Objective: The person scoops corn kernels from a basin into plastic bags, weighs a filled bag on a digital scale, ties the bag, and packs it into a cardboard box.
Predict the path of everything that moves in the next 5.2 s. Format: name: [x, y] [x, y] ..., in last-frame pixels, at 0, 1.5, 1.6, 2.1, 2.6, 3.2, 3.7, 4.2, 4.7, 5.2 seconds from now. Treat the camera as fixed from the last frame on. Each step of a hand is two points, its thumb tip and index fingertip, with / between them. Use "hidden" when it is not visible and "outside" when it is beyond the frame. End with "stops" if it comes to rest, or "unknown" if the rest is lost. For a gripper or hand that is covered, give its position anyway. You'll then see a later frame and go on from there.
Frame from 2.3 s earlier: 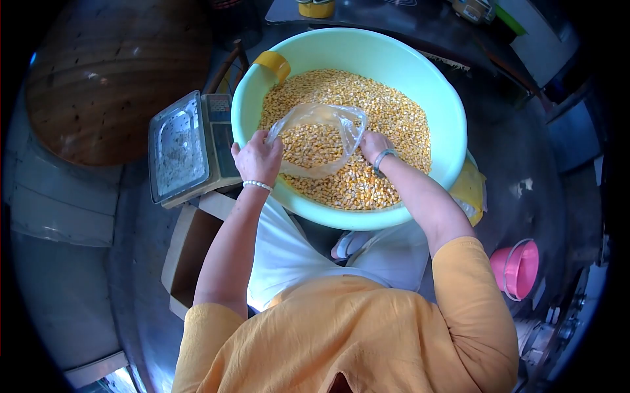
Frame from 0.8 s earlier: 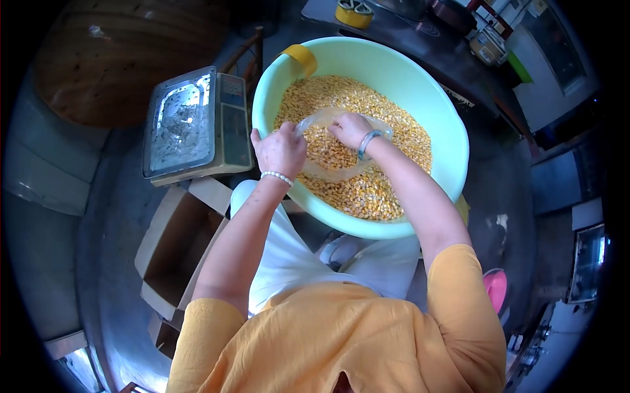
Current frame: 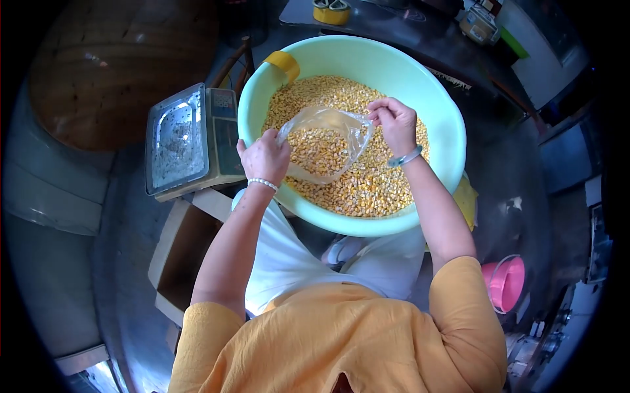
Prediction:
right hand: [379, 109]/[369, 105] [352, 150]/[356, 154] [353, 151]/[357, 154] [357, 149]/[361, 152] [367, 136]/[371, 144] [295, 135]/[307, 137] [302, 135]/[301, 135] [337, 121]/[327, 122] [391, 140]/[394, 136] [376, 151]/[380, 154]

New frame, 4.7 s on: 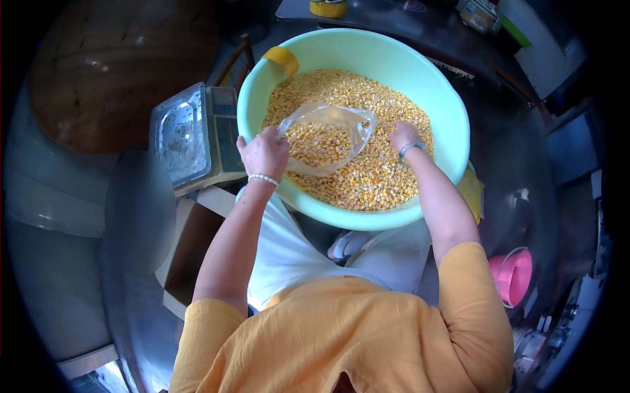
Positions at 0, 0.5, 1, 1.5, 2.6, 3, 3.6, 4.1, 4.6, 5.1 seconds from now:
clear plastic bag of corn kernels: [322, 140] [322, 140] [322, 140] [322, 140] [320, 138] [318, 139] [269, 100] [175, 126] [174, 135] [171, 135]
left hand: [280, 140]/[277, 139] [281, 138]/[276, 139] [280, 137]/[277, 138] [280, 137]/[277, 138] [289, 142]/[276, 135] [274, 143]/[278, 142] [222, 104]/[221, 107] [148, 139]/[155, 141] [159, 153]/[161, 156] [165, 157]/[162, 161]
right hand: [394, 132]/[397, 128] [378, 143]/[383, 146] [377, 138]/[382, 143] [384, 89]/[384, 94] [337, 109]/[346, 85] [335, 105]/[339, 111] [268, 53]/[277, 57] [166, 88]/[174, 88] [158, 97]/[160, 95] [188, 116]/[185, 118]

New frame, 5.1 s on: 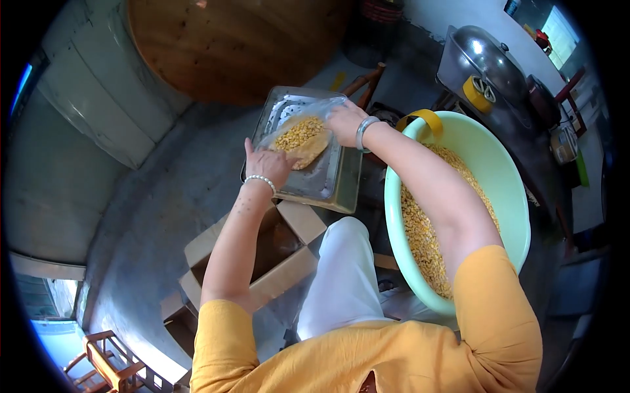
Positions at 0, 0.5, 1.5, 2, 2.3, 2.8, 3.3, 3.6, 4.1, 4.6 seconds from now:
left hand: [292, 159]/[281, 158] [429, 233]/[424, 229] [440, 235]/[431, 232] [436, 236]/[431, 232] [436, 236]/[431, 232] [437, 234]/[436, 230] [444, 240]/[444, 235] [434, 195]/[434, 191] [318, 127]/[308, 119] [326, 127]/[312, 125]
right hand: [341, 134]/[332, 131] [441, 207]/[434, 199] [451, 242]/[446, 238] [450, 241]/[446, 235] [449, 241]/[446, 235] [449, 243]/[446, 234] [450, 240]/[446, 235] stops

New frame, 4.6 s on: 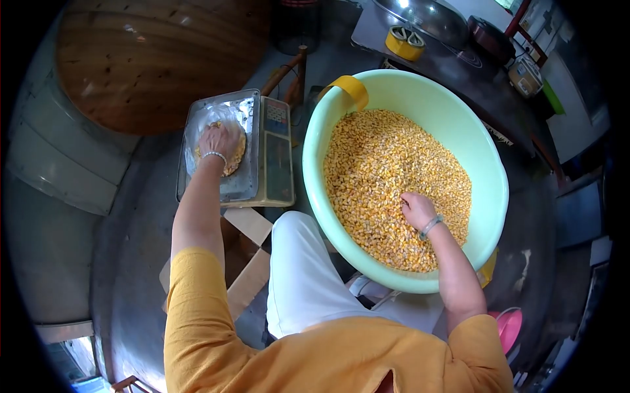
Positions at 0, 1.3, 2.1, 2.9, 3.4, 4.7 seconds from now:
left hand: [236, 127]/[226, 130] [266, 128]/[260, 132] [378, 194]/[368, 196] [386, 204]/[381, 197] [386, 203]/[380, 197] [385, 207]/[382, 204]

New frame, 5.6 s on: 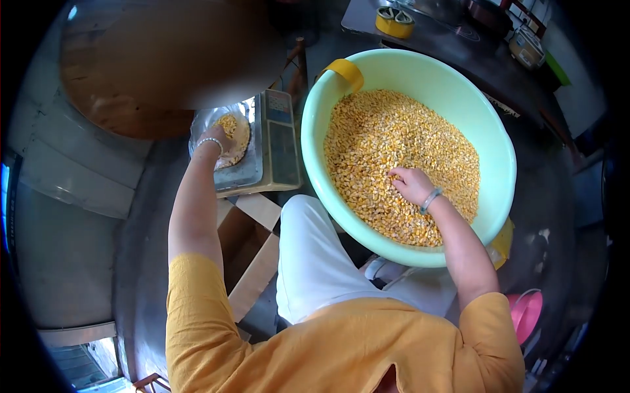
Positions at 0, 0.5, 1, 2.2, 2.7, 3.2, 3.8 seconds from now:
left hand: [233, 143]/[221, 137] [225, 142]/[222, 136] [216, 129]/[215, 133] [378, 177]/[379, 174] [380, 179]/[377, 178] [386, 172]/[386, 169] [206, 153]/[181, 163]

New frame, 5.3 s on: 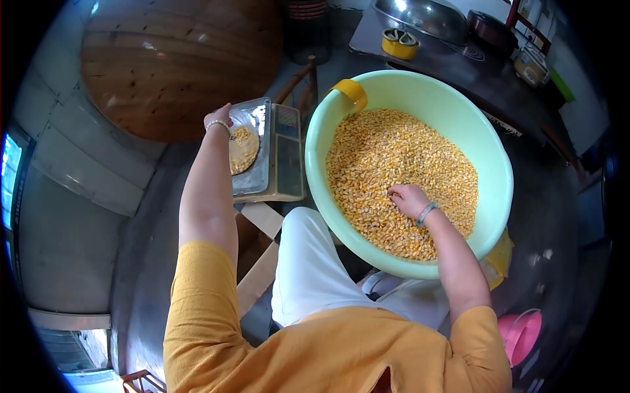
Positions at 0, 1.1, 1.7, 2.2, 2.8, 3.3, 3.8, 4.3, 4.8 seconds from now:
clear plastic bag of corn kernels: [240, 145] [226, 135] [248, 114] [401, 170] [408, 190] [408, 191] [401, 195] [404, 201] [401, 212]
left hand: [230, 104]/[225, 113] [194, 92]/[198, 92] [230, 42]/[227, 46] [399, 101]/[396, 101] [430, 145]/[429, 140] [423, 175]/[423, 161] [409, 170]/[411, 164] [439, 169]/[444, 156] [412, 204]/[410, 166]
right hand: [393, 196]/[389, 194] [394, 196]/[390, 194] [406, 183]/[399, 178] [422, 170]/[431, 141] [418, 170]/[407, 168] [436, 161]/[428, 170] [408, 165]/[403, 174] [411, 173]/[409, 181] [414, 173]/[403, 185]

